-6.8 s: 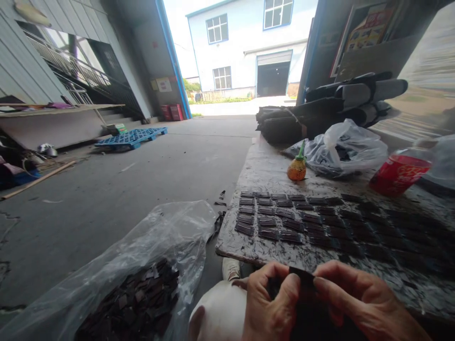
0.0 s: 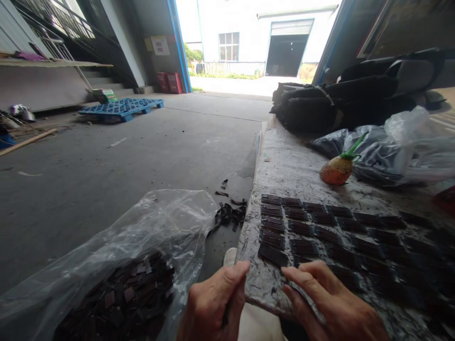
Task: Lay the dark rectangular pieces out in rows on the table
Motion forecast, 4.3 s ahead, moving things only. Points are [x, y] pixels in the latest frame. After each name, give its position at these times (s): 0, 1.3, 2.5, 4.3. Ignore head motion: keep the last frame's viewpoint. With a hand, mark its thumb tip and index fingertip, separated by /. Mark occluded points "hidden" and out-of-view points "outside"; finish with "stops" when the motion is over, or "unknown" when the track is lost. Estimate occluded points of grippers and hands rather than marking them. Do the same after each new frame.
left hand: [240, 288]/[251, 268] [247, 275]/[261, 265] [249, 277]/[260, 265] [250, 265]/[265, 257]
right hand: [295, 291]/[282, 272] [287, 262]/[280, 260] [287, 254]/[282, 260] [300, 277]/[281, 259]

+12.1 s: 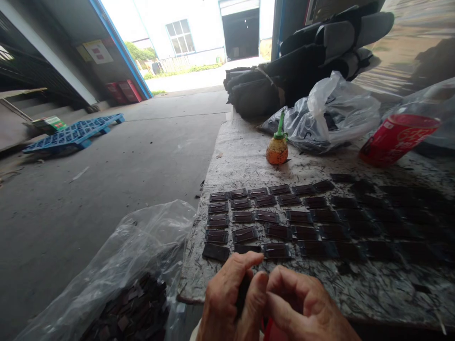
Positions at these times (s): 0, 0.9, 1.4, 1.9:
dark rectangular piece: hidden hidden [262, 284] [300, 274]
bunch of dark rectangular pieces: [243, 290] [233, 288] [246, 311] [225, 297]
left hand: [260, 277]/[263, 260] [233, 245]/[243, 242] [248, 260]/[256, 258] [237, 252]/[243, 251]

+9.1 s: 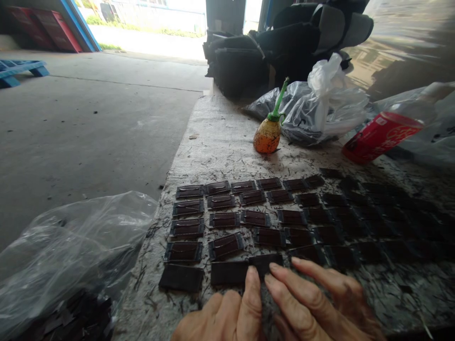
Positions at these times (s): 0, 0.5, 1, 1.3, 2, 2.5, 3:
dark rectangular piece: [267, 264] [266, 264] [266, 264] [259, 264] [260, 270] [270, 273] [270, 273]
bunch of dark rectangular pieces: hidden hidden hidden hidden [129, 311] outside outside

